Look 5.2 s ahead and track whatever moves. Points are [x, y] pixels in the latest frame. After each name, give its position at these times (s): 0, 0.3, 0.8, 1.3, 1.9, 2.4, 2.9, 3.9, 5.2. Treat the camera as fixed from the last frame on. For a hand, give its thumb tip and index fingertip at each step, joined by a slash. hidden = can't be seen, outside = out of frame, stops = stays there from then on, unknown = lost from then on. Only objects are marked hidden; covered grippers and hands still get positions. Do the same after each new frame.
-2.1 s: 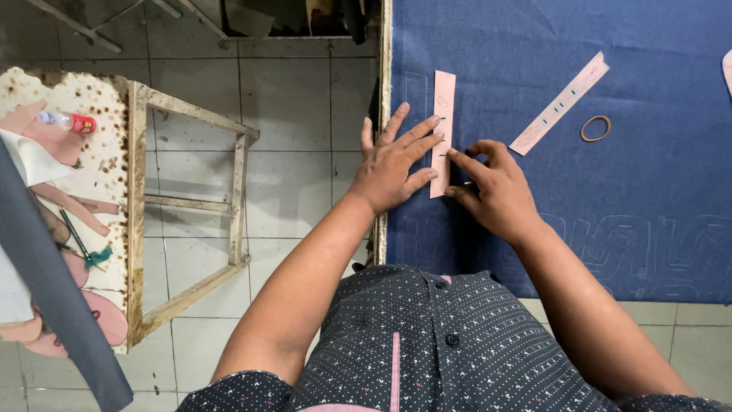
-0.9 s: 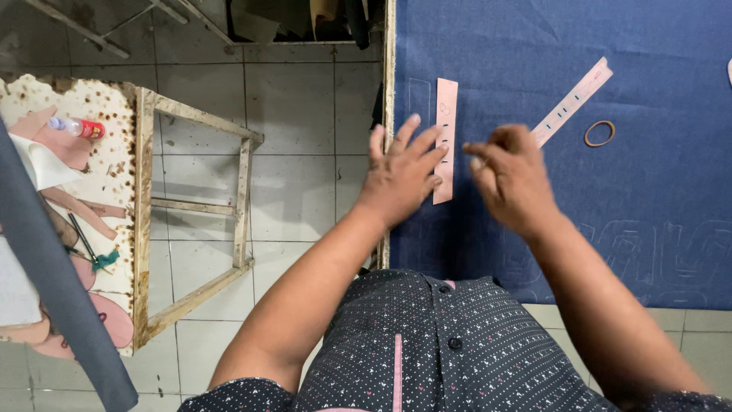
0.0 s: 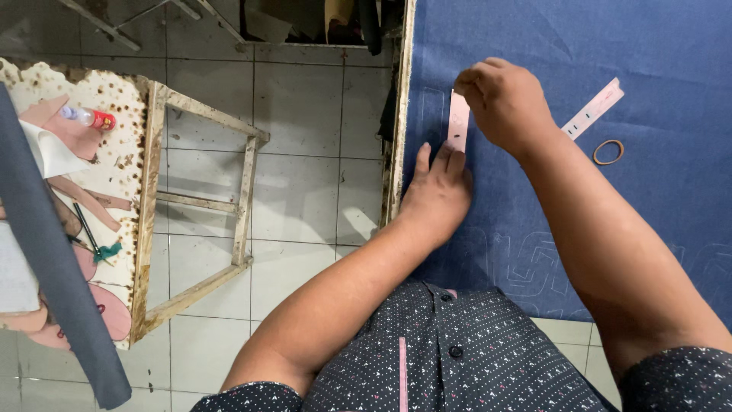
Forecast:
pink slotted template strip with slanted ends: [456, 147] [457, 147] [458, 149] [456, 150] [455, 150] [454, 151] [454, 151] [453, 151] [474, 153]
thin marking pen: [455, 88] [466, 91] [468, 182] [466, 214] [457, 154] [468, 174] [467, 160] [470, 138] hidden
left hand: [456, 190]/[455, 178] [458, 181]/[457, 173] [447, 177]/[458, 164] [447, 190]/[458, 147] [447, 153]/[456, 148] [447, 182]/[452, 147] [447, 182]/[450, 151] [442, 181]/[445, 154] [464, 184]/[474, 141]
right hand: [461, 87]/[462, 84] [471, 89]/[471, 85] [476, 194]/[477, 191] [471, 225]/[470, 219] [458, 163]/[458, 156] [470, 179]/[474, 175] [470, 163]/[471, 156] [476, 140]/[474, 136] [478, 215]/[482, 177]

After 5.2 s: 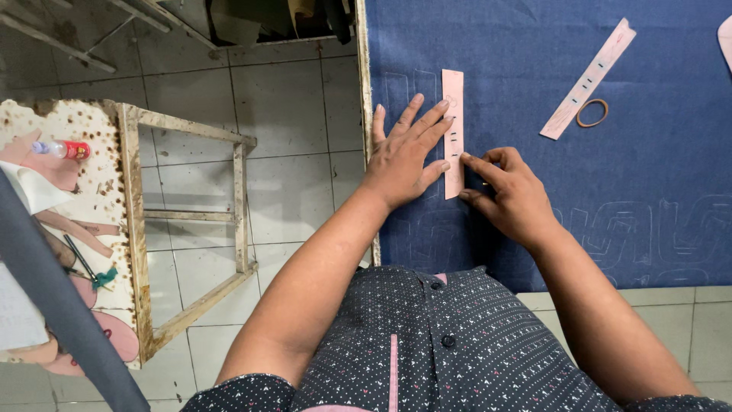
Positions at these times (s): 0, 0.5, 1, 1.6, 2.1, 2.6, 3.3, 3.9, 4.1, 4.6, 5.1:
thin marking pen: hidden hidden hidden [455, 137] [453, 79] [461, 71] [473, 196] [455, 206] [455, 201] [472, 152] [474, 148]
left hand: [447, 167]/[451, 121] [448, 172]/[452, 119] [452, 177]/[454, 123] [461, 179]/[452, 143] [464, 168]/[462, 158] [460, 178]/[459, 156] [451, 162]/[458, 143] [449, 176]/[457, 133] [447, 155]/[452, 140] [447, 159]/[451, 138] [447, 162]/[446, 142]
right hand: [464, 197]/[464, 158] [464, 198]/[463, 157] [466, 199]/[465, 158] [463, 135]/[463, 128] [460, 77]/[460, 74] [467, 69]/[467, 65] [481, 205]/[479, 198] [462, 218]/[459, 211] [461, 212]/[459, 205] [475, 151]/[478, 147] [478, 152]/[477, 146]

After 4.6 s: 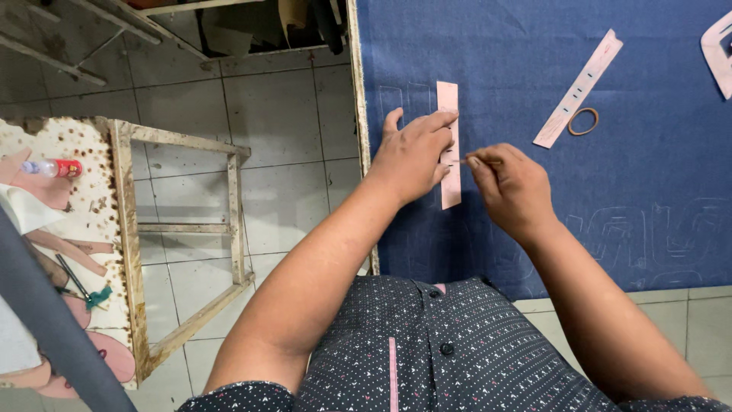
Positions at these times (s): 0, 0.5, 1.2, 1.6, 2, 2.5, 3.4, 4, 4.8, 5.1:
pink slotted template strip with slanted ends: [451, 144] [448, 145] [448, 145] [448, 144] [446, 145] [466, 148] [514, 92] [473, 137] [466, 135] [466, 134]
thin marking pen: [468, 161] [469, 156] [467, 131] [462, 129] hidden hidden hidden hidden hidden hidden
pink slotted template strip with notched end: [579, 90] [579, 90] [579, 90] [579, 90] [576, 88] [632, 69] [646, 68] stops
left hand: [442, 168]/[445, 147] [442, 171]/[441, 151] [442, 171]/[437, 152] [444, 166]/[437, 148] [441, 167]/[444, 128] [455, 178]/[459, 139] [422, 159]/[420, 128] [459, 179]/[462, 134] stops
right hand: [470, 160]/[473, 156] [473, 161]/[472, 155] [473, 134]/[472, 131] [465, 131]/[466, 127] [509, 147]/[507, 125] [532, 158]/[540, 124] [543, 83]/[566, 84] [488, 188]/[489, 153] [481, 187]/[478, 149] [480, 187]/[476, 149]

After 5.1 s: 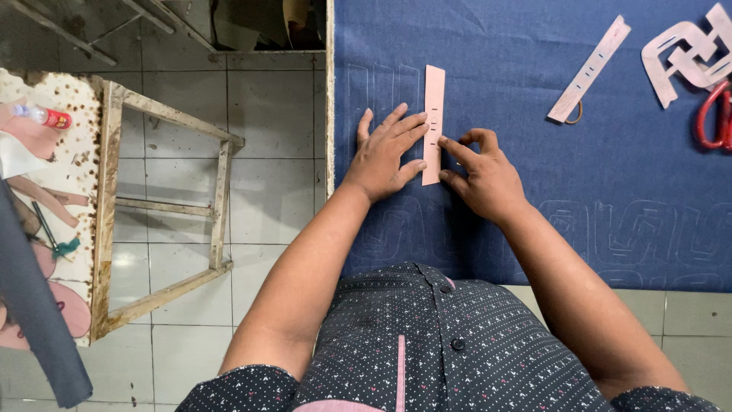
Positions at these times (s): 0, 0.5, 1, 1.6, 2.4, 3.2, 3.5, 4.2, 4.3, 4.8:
thin marking pen: hidden hidden hidden [431, 120] [437, 61] [451, 180] [453, 184] [438, 188] [440, 174] [448, 175]
left hand: [423, 166]/[428, 127] [422, 169]/[432, 139] [438, 156]/[435, 133] [442, 166]/[435, 129] [437, 167]/[444, 146] [431, 145]/[436, 135] [429, 141]/[438, 118] [427, 134]/[436, 132] [430, 126]/[434, 134] [430, 155]/[437, 128]
right hand: [444, 177]/[442, 139] [444, 177]/[443, 139] [462, 124]/[458, 116] [435, 113]/[438, 113] [439, 49]/[442, 52] [457, 186]/[458, 182] [458, 192]/[462, 187] [440, 195]/[440, 190] [443, 182]/[443, 177] [447, 181]/[451, 178]

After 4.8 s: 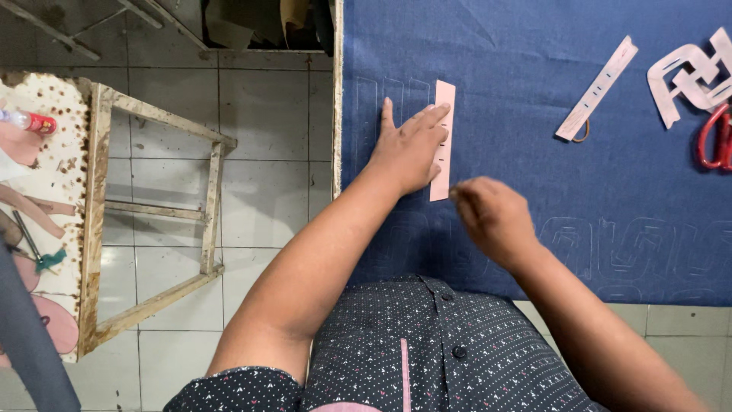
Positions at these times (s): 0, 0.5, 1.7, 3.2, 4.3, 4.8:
pink slotted template strip with slanted ends: [443, 140] [441, 141] [440, 141] [460, 143] stops
thin marking pen: [454, 190] [458, 160] [451, 126] hidden [465, 81] [483, 89]
left hand: [433, 167]/[440, 140] [433, 175]/[437, 135] [431, 175]/[435, 137] [452, 187]/[459, 135] [457, 159]/[457, 142] [456, 166]/[465, 119]
right hand: [453, 196]/[457, 193] [459, 162]/[460, 157] [457, 125]/[456, 120] [465, 205]/[470, 167] [469, 79]/[469, 76] [490, 88]/[491, 83]

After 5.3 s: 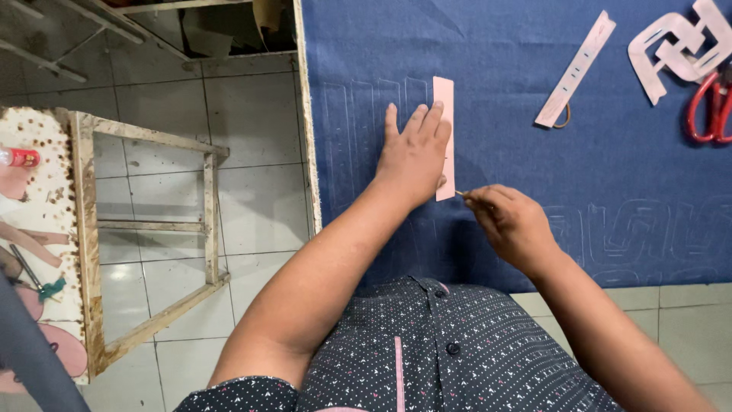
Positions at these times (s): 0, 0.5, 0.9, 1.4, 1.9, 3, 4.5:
pink slotted template strip with slanted ends: [446, 138] [446, 138] [446, 139] [444, 140] [443, 139] [442, 139] [463, 137]
thin marking pen: [464, 195] [463, 200] [446, 205] [447, 153] [463, 163] [459, 123] hidden
left hand: [441, 179]/[444, 122] [441, 178]/[449, 123] [437, 167]/[446, 131] [430, 136]/[442, 127] [438, 167]/[441, 129] [435, 165]/[431, 135] [454, 178]/[455, 124]
right hand: [469, 206]/[471, 201] [468, 208]/[470, 203] [453, 215]/[449, 208] [449, 163]/[448, 158] [468, 166]/[468, 160] [463, 122]/[463, 117] [474, 198]/[474, 161]

